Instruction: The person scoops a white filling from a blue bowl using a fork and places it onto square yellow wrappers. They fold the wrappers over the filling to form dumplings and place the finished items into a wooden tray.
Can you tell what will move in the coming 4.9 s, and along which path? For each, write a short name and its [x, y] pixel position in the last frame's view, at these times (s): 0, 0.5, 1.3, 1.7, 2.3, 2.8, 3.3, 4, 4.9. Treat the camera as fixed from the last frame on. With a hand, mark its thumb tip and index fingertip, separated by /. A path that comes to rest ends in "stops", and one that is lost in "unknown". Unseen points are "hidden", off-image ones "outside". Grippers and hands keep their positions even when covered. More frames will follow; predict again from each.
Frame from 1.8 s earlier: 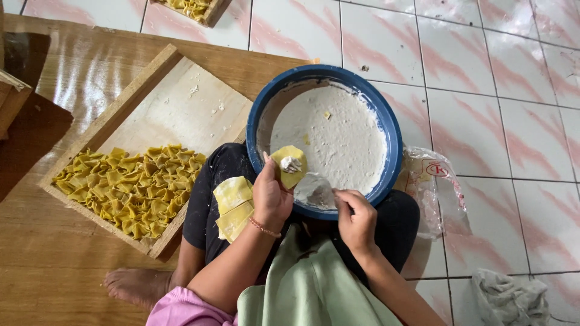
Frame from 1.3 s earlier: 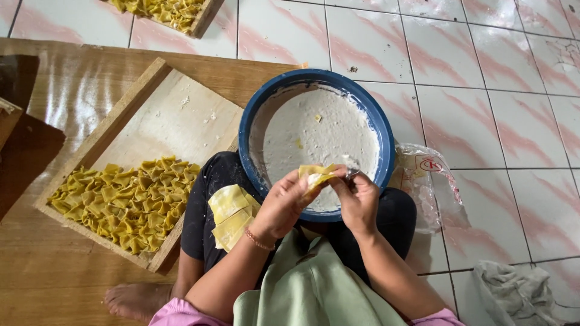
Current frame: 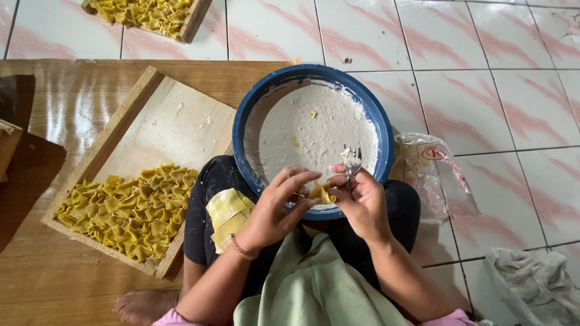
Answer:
metal fork: [351, 171] [338, 169] [314, 193] [313, 193] [330, 193] [330, 200] [336, 200] [305, 188] [317, 201]
yellow dumpling wrapper: [321, 192] [279, 178] [136, 171] [133, 182] hidden hidden hidden hidden hidden
yellow dumpling wrapper: hidden hidden hidden hidden [229, 201] [215, 199] [232, 200] [277, 190] [259, 182]
left hand: [312, 198]/[318, 173] [277, 182]/[277, 178] [141, 173]/[135, 175] [136, 184]/[135, 183] [240, 217]/[239, 208] [211, 198]/[213, 197] [219, 199]/[222, 192] [262, 185]/[272, 179] [238, 180]/[251, 168]
right hand: [328, 191]/[332, 169] [321, 185]/[322, 169] [308, 191]/[307, 183] [309, 190]/[309, 183] [329, 193]/[325, 187] [333, 202]/[327, 206] [339, 203]/[338, 217] [311, 195]/[305, 191] [325, 201]/[329, 215]

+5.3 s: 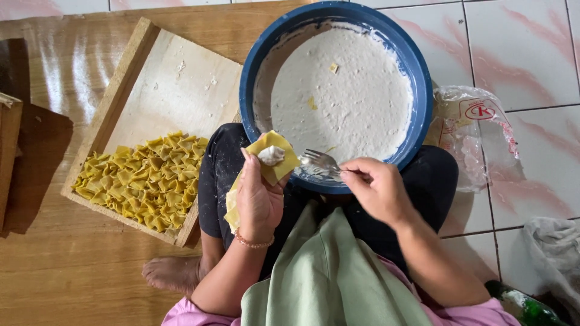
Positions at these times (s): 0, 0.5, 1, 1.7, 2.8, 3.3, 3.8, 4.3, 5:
metal fork: [337, 168] [338, 166] [354, 163] [337, 206] [353, 154] [323, 156] [322, 166] [317, 165] [343, 164]
yellow dumpling wrapper: [272, 158] [273, 156] [311, 169] [317, 186] [329, 184] [151, 129] [128, 137] hidden hidden
left hand: [249, 156]/[261, 143] [248, 155]/[262, 144] [314, 193]/[302, 154] [319, 187]/[315, 178] [321, 187]/[335, 187] [156, 129]/[154, 134] [131, 138]/[129, 139] [131, 155]/[130, 146] [267, 219]/[263, 220]
right hand: [345, 172]/[338, 170] [341, 173]/[341, 170] [330, 166]/[332, 165] [326, 187]/[336, 182] [329, 178]/[330, 154] [322, 162]/[320, 145] [324, 161]/[317, 154] [319, 160]/[314, 153] [349, 167]/[343, 158]

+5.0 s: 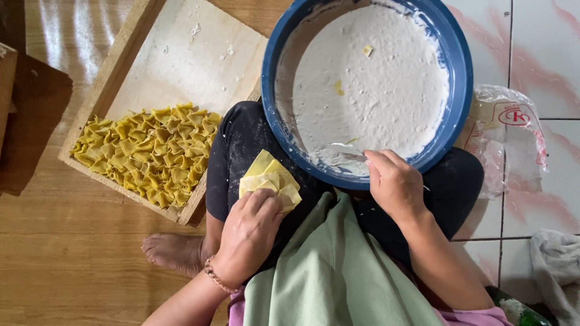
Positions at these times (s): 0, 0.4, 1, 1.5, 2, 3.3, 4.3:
metal fork: [366, 158] [374, 160] [364, 166] [367, 169] [353, 164] [366, 164] [392, 192]
yellow dumpling wrapper: [260, 187] [279, 189] [275, 167] [283, 168] [297, 157] [300, 156] [344, 187]
left hand: [283, 210]/[280, 210] [265, 188]/[258, 192] [267, 164]/[264, 156] [277, 164]/[276, 150] [287, 153]/[289, 138] [270, 150]/[287, 138] [335, 196]/[334, 182]
right hand: [372, 162]/[366, 152] [383, 165]/[375, 174] [368, 166]/[362, 173] [368, 166]/[375, 181] [360, 172]/[352, 166] [372, 175]/[371, 174] [351, 188]/[359, 185]

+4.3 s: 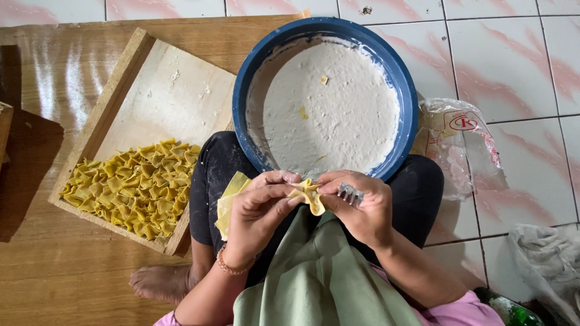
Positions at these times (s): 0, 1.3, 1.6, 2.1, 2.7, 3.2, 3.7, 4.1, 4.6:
metal fork: [350, 194] [346, 173] [346, 165] [318, 168] [322, 173] [315, 170] [332, 172] [325, 171] [329, 182]
yellow dumpling wrapper: [308, 195] [313, 203] [298, 191] [95, 142] [107, 155] hidden hidden hidden hidden
yellow dumpling wrapper: hidden hidden hidden [243, 225] [243, 225] [243, 225] [242, 216] [242, 218] [196, 199]
left hand: [301, 203]/[299, 191] [309, 208]/[323, 195] [295, 197]/[300, 192] [102, 142]/[95, 145] [101, 150]/[105, 159] [107, 155]/[105, 148] [260, 237]/[251, 233] [255, 234]/[255, 232] [170, 197]/[174, 192]
right hand: [315, 195]/[322, 191] [315, 198]/[323, 171] [324, 183]/[325, 162] [321, 165]/[318, 157] [331, 167]/[320, 162] [318, 163]/[313, 160] [334, 173]/[328, 164] [327, 174]/[326, 179] [336, 184]/[328, 185]

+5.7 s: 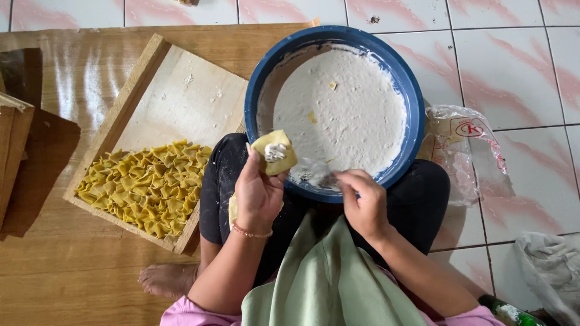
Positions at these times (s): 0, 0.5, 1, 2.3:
metal fork: [333, 178] [354, 163] [348, 175] [356, 162]
yellow dumpling wrapper: [275, 152] [315, 168] [319, 178] [316, 179]
left hand: [252, 152]/[267, 143] [319, 196]/[312, 157] [319, 180]/[317, 176] [314, 178]/[318, 173]
right hand: [340, 178]/[332, 176] [333, 170]/[334, 168] [320, 178]/[327, 167] [334, 174]/[335, 160]

